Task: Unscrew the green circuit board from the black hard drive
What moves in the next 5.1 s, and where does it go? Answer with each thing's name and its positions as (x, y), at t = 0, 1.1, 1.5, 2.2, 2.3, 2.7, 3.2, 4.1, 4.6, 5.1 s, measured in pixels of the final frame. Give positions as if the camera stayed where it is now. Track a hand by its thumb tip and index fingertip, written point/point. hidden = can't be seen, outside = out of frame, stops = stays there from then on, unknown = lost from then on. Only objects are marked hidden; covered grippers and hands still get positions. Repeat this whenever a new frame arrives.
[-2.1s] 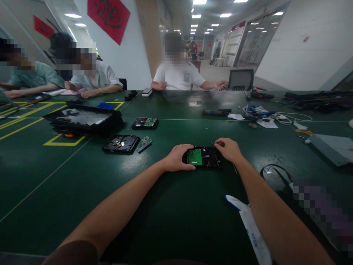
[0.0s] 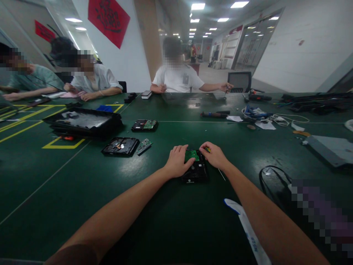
green and yellow screwdriver: (213, 158) (207, 154) (206, 153) (213, 157) (213, 155) (214, 148) (204, 135) (202, 136) stops
left hand: (194, 158)/(189, 145) (193, 160)/(195, 150) (192, 161)/(195, 151) (193, 161)/(196, 153) (193, 161)/(196, 154) (192, 161)/(195, 152) (192, 161)/(192, 158) stops

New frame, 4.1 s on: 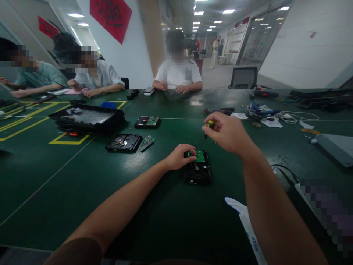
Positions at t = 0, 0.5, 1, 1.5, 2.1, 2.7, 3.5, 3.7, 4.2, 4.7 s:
right hand: (203, 128)/(205, 124) (203, 132)/(203, 129) (203, 133)/(203, 130) (201, 136)/(199, 133) (201, 130)/(201, 133) (199, 130)/(203, 130) (203, 131)/(195, 129) (203, 131)/(195, 129) (201, 129)/(200, 133) (201, 129)/(202, 132)

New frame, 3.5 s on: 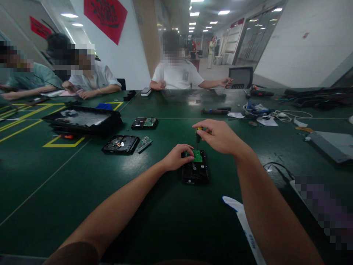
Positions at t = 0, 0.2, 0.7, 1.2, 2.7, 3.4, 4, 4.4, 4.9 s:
right hand: (199, 131)/(192, 129) (199, 131)/(192, 130) (197, 129)/(196, 133) (197, 129)/(198, 132) (197, 128)/(193, 130) (198, 129)/(194, 130) (198, 128)/(195, 132) (196, 129)/(195, 133) (197, 130)/(199, 133)

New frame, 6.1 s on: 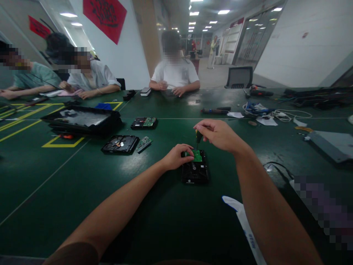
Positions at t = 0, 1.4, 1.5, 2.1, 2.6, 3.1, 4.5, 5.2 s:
right hand: (196, 127)/(195, 131) (196, 127)/(193, 130) (196, 128)/(194, 131) (196, 127)/(194, 130) (197, 126)/(193, 128) (197, 126)/(194, 131) (198, 127)/(198, 129) (199, 126)/(202, 129)

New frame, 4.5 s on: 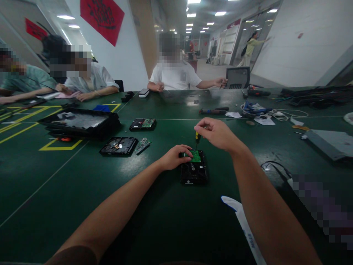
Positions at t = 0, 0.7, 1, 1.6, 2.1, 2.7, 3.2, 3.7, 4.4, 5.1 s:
black hard drive with green circuit board: (194, 167) (194, 167) (194, 167) (194, 167) (194, 167) (194, 167) (194, 167) (194, 167) (193, 167) (196, 160)
left hand: (191, 159)/(193, 157) (191, 159)/(192, 157) (191, 159)/(193, 157) (191, 159)/(193, 157) (191, 159)/(193, 157) (191, 161)/(192, 158) (189, 163)/(189, 161) (186, 165)/(187, 162) (183, 164)/(187, 162) (186, 158)/(187, 156)

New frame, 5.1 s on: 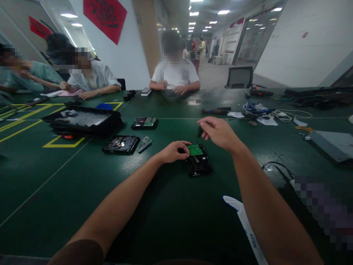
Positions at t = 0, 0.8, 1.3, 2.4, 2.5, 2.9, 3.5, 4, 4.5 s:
left hand: (188, 157)/(189, 155) (192, 153)/(193, 146) (193, 154)/(194, 144) stops

